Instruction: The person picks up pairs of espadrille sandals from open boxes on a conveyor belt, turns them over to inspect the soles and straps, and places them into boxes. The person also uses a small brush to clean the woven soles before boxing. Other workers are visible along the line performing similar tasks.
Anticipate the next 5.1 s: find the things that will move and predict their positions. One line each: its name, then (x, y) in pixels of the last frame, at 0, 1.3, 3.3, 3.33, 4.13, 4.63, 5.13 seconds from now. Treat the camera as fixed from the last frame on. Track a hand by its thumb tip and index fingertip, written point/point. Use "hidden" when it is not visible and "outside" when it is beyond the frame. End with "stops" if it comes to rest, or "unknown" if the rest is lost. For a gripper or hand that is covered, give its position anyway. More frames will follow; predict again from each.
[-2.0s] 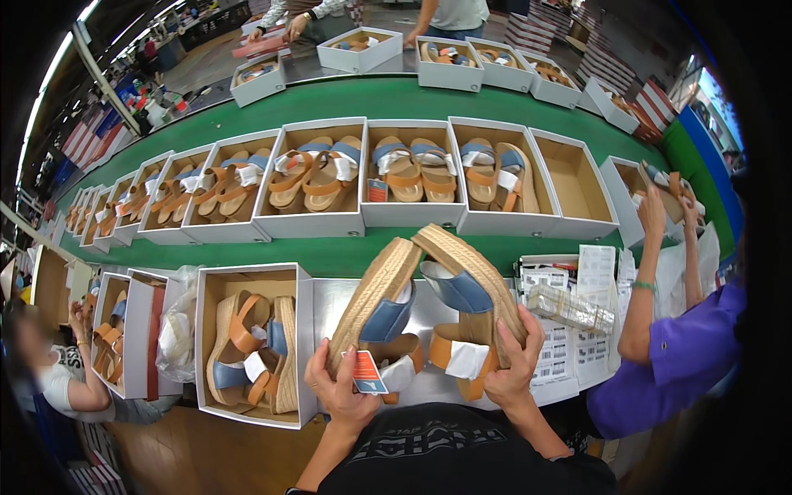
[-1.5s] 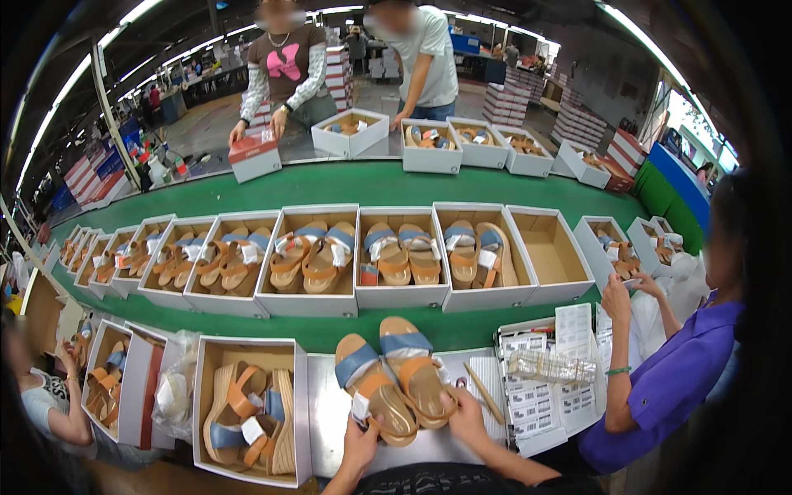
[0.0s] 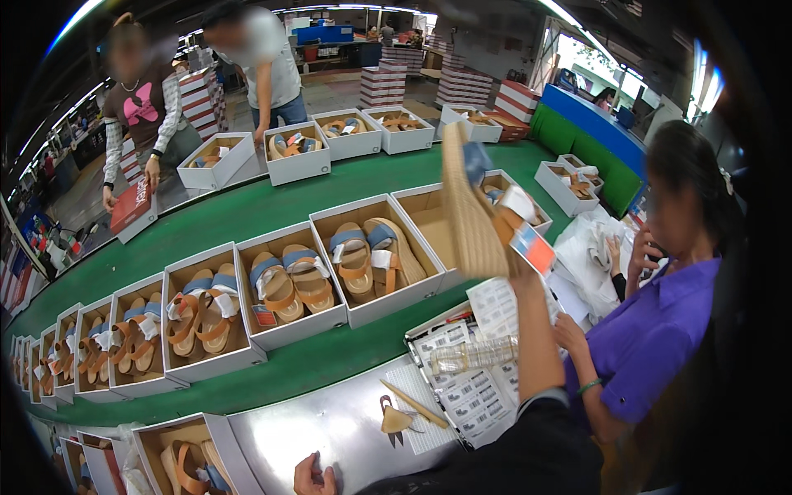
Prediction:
blue and tan wedge sandal with hang tag: (480, 210) (443, 235) stops
blue and tan wedge sandal: (391, 254) (391, 254) (286, 475) (285, 480) outside outside (268, 485)
left hand: (326, 467)/(314, 456) (326, 470)/(312, 460) (251, 492)/(240, 479) (253, 490)/(243, 475) (268, 478)/(259, 462) (266, 482)/(250, 461) (257, 480)/(252, 469)
right hand: (499, 227)/(486, 228) (404, 233)/(417, 223) (346, 490)/(333, 449) (347, 494)/(332, 452) outside/(320, 479) outside/(320, 482) outside/(327, 463)

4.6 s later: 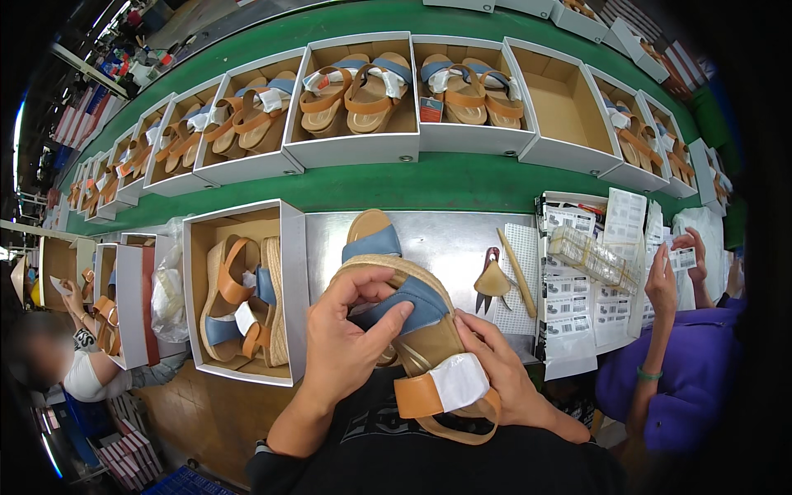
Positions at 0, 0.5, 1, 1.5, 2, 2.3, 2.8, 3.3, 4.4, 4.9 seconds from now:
blue and tan wedge sandal with hang tag: (371, 251) (371, 251) (371, 251) (360, 280) (362, 278) (367, 302) (577, 65) (541, 85) (537, 76) outside
blue and tan wedge sandal: (421, 343) (445, 306) (491, 259) (573, 110) (580, 111) (580, 111) (580, 111) (580, 111) (569, 94) (533, 7)
open white shoebox: (563, 110) (563, 110) (563, 110) (563, 110) (563, 110) (563, 110) (563, 110) (563, 110) (555, 92) outside
left hand: (398, 303)/(388, 269) (393, 298)/(400, 279) (438, 299)/(443, 253) (357, 337)/(334, 303) (325, 299)/(328, 281) (310, 275)/(345, 258) (380, 302)/(375, 281) (385, 304)/(375, 282) (405, 299)/(398, 282) (401, 311)/(397, 294)
right hand: (448, 395)/(456, 321) (457, 371)/(485, 298) (514, 312)/(533, 248) (580, 118)/(583, 106) (429, 249)/(401, 227) (443, 310)/(423, 247) (592, 88)/(591, 91) (525, 112)/(539, 96) (540, 123)/(542, 133) (531, 35)/(527, 34)

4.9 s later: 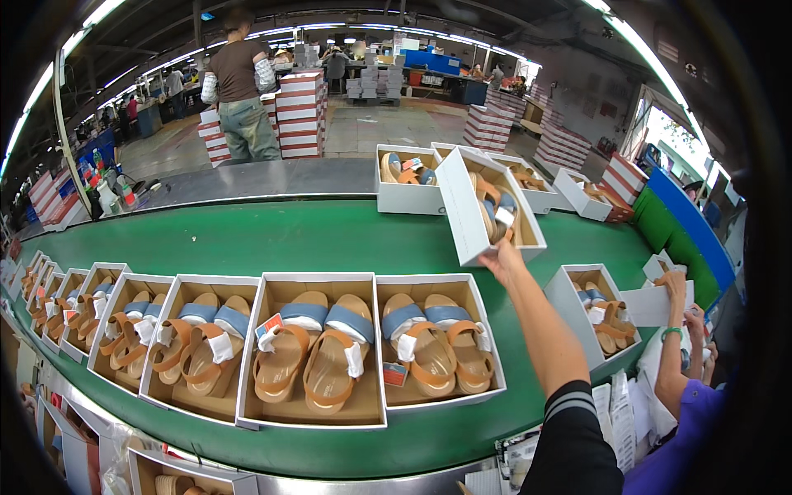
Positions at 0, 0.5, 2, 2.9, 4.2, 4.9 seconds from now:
blue and tan wedge sandal with hang tag: (483, 204) (443, 146) (443, 146) hidden hidden hidden
blue and tan wedge sandal: (502, 214) (468, 152) (468, 152) hidden hidden hidden
open white shoebox: (491, 208) (449, 170) stops
blue and tan wedge sandal with hang tag: (417, 345) (417, 345) outside outside outside outside
blue and tan wedge sandal: (460, 343) (460, 343) outside outside outside outside
right hand: (495, 241)/(490, 239) (468, 218)/(472, 212) outside outside outside outside

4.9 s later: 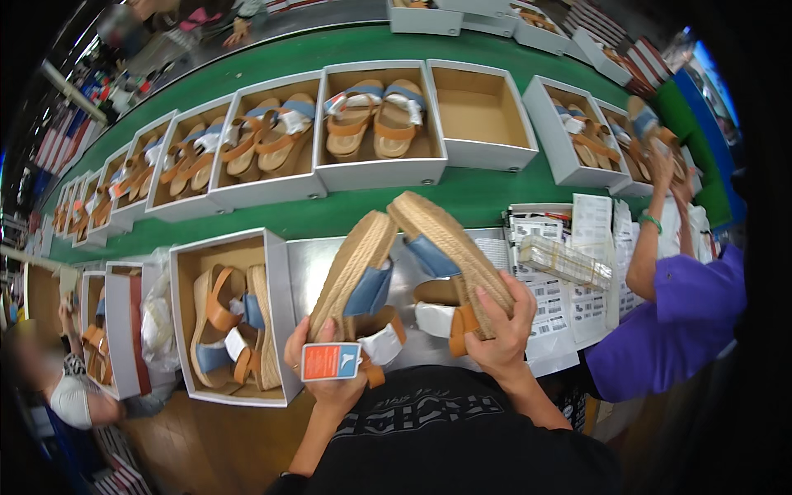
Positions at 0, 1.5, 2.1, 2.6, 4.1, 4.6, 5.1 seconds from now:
blue and tan wedge sandal with hang tag: (355, 295) (340, 335) (352, 350) (313, 337) (345, 308) (268, 259) (337, 244)
blue and tan wedge sandal: (452, 270) (430, 308) (430, 308) (421, 311) (420, 325) (512, 254) (365, 264)
left hand: (352, 353)/(330, 322) (330, 367)/(301, 315) (350, 391)/(318, 332) (268, 332)/(318, 321) (334, 355)/(314, 305) (281, 294)/(230, 281) (317, 294)/(345, 273)
right hand: (473, 326)/(478, 290) (458, 296)/(456, 280) (385, 325)/(345, 279) (407, 240)/(407, 234) (462, 317)/(461, 269) (501, 290)/(536, 253) (461, 275)/(422, 254)

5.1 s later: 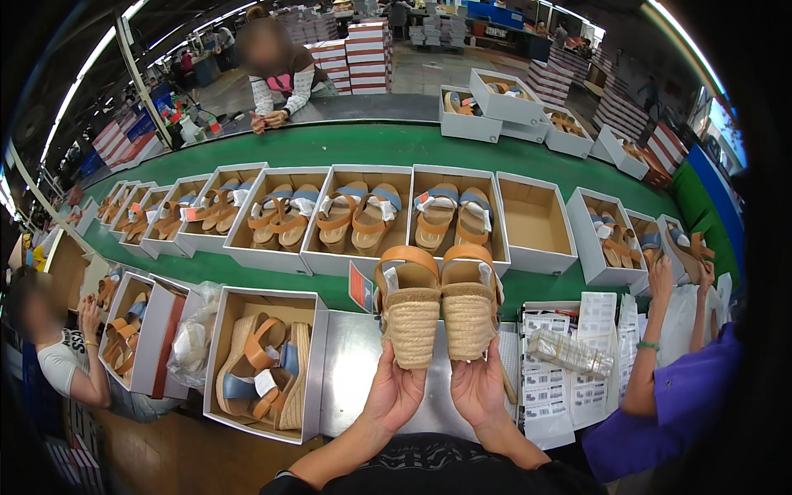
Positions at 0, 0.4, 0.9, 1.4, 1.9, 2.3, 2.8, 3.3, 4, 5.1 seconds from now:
blue and tan wedge sandal with hang tag: (407, 306) (400, 314) (365, 365) (359, 383) (361, 365) (349, 349) (364, 394) (375, 398) (370, 382) (381, 388)
blue and tan wedge sandal: (470, 301) (464, 309) (476, 361) (457, 378) (439, 382) (442, 375) stops
small tan cleaning brush: (484, 366) (484, 366) (484, 366) (484, 366) (484, 366) (481, 369) (393, 375) (392, 376) (407, 360) (399, 363)
left hand: (383, 343)/(408, 330) (378, 348)/(403, 334) (360, 358)/(411, 358) (360, 382)/(389, 381) (349, 392)/(329, 364) (348, 358)/(309, 328) (362, 377)/(348, 337) (373, 383)/(364, 344) (374, 393)/(351, 339) (395, 422)/(392, 381)
right hand: (501, 338)/(473, 322) (492, 343)/(464, 328) (480, 358)/(426, 354) (465, 375)/(443, 379) (456, 380)/(453, 383) (479, 373)/(488, 362) (393, 374)/(394, 350) (397, 372)/(402, 354) (421, 360)/(427, 338) (420, 376)/(429, 358)

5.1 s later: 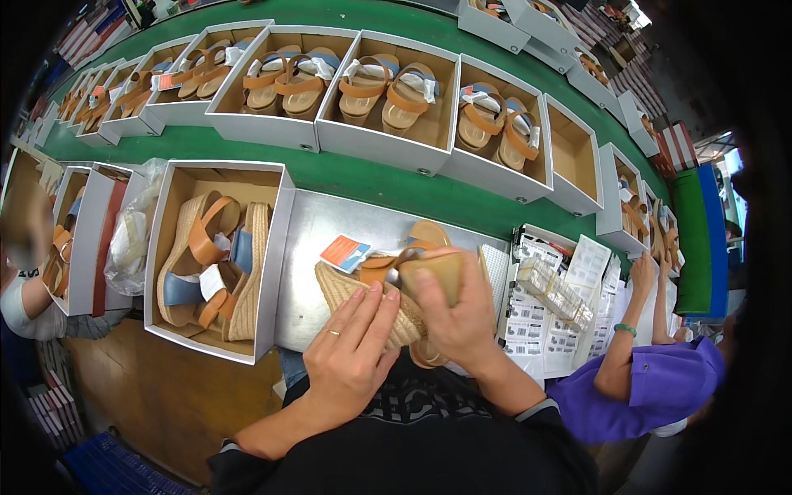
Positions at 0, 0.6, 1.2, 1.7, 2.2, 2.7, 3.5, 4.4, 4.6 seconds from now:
blue and tan wedge sandal with hang tag: (371, 295) (371, 289) (370, 287) (367, 284) (371, 278) (389, 291) stops
small tan cleaning brush: (433, 276) (442, 290) (430, 306) (433, 311) (487, 289) (462, 335) (456, 308) (520, 276) (494, 286)
left hand: (382, 340)/(391, 289) (383, 337)/(397, 292) (390, 337)/(396, 313) (387, 338)/(391, 315) (373, 322)/(366, 299) (395, 338)/(401, 306) (415, 336)/(429, 312) (398, 345)/(412, 308) (397, 346)/(409, 307)
right hand: (430, 288)/(446, 265) (428, 297)/(445, 276) (419, 316)/(429, 295) (405, 306)/(415, 288) (481, 289)/(495, 271) (440, 342)/(469, 315) (451, 316)/(455, 304) (507, 274)/(526, 255) (489, 286)/(503, 269)

